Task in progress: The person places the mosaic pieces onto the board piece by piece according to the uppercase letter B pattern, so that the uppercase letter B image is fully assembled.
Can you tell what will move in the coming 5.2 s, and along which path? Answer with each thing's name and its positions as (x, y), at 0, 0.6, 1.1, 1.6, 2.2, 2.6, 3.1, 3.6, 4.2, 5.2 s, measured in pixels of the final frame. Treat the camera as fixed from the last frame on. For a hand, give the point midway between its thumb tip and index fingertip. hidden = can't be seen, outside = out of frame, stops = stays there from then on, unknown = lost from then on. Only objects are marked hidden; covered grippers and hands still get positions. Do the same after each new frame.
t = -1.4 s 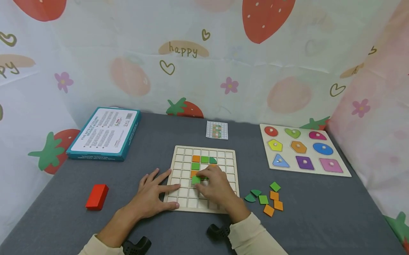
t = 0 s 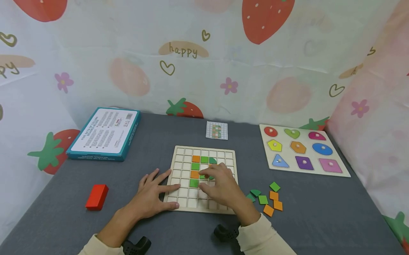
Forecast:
orange square tile: (274, 196) (274, 196) (274, 196) (274, 196) (274, 196) (274, 196) (275, 195) (272, 195) (267, 183) (221, 174)
right hand: (197, 176) (224, 175) (247, 180) (251, 190) (252, 192) (255, 191) (260, 188) (259, 187) (254, 177) (212, 170)

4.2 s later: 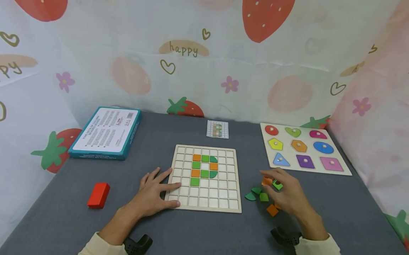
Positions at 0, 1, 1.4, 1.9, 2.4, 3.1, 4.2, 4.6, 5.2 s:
orange square tile: (267, 182) (221, 172) (211, 174) (206, 181) stops
right hand: (255, 176) (213, 169) (204, 169) (199, 174) (197, 176) (203, 173) (249, 176) (248, 182) (248, 185)

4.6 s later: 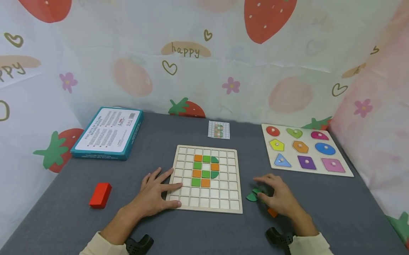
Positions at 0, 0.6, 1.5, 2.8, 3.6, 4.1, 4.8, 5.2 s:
dark green quarter-circle tile: (257, 191) (258, 190) (245, 180) (216, 183) stops
right hand: (249, 183) (249, 185) (236, 177) (208, 179) (214, 174) (236, 174) (265, 184) (269, 196)

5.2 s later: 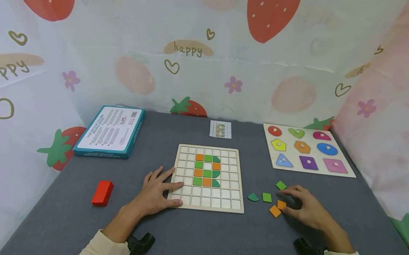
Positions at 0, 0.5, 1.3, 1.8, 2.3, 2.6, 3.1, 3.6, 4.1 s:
orange square tile: (282, 205) (282, 203) (274, 187) (257, 181) (236, 178) (224, 177) (208, 180) (198, 187) (197, 190)
right hand: (271, 196) (272, 199) (264, 184) (249, 179) (229, 176) (219, 175) (204, 177) (196, 184) (194, 185)

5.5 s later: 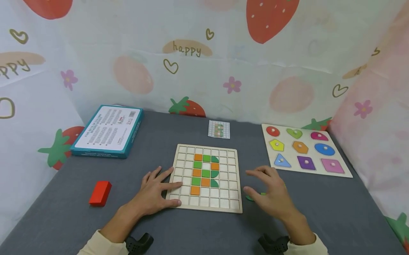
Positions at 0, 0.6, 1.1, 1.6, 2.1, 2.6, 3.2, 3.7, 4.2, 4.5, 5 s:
light green square tile: (263, 194) (263, 194) (265, 197) (265, 192) (254, 187) (235, 186) (212, 188) (200, 193) (195, 200) stops
right hand: (240, 177) (255, 185) (256, 191) (256, 189) (247, 185) (228, 184) (207, 186) (196, 191) (191, 196) stops

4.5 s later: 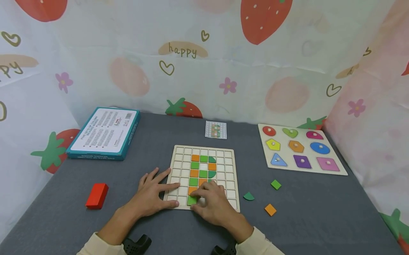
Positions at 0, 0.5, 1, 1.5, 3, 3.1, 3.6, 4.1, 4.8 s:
orange square tile: (270, 210) (270, 210) (270, 210) (270, 210) (270, 211) (269, 207) (259, 194) (243, 189) (213, 189)
right hand: (189, 197) (191, 196) (216, 192) (249, 190) (262, 206) (261, 204) (250, 191) (235, 187) (208, 187)

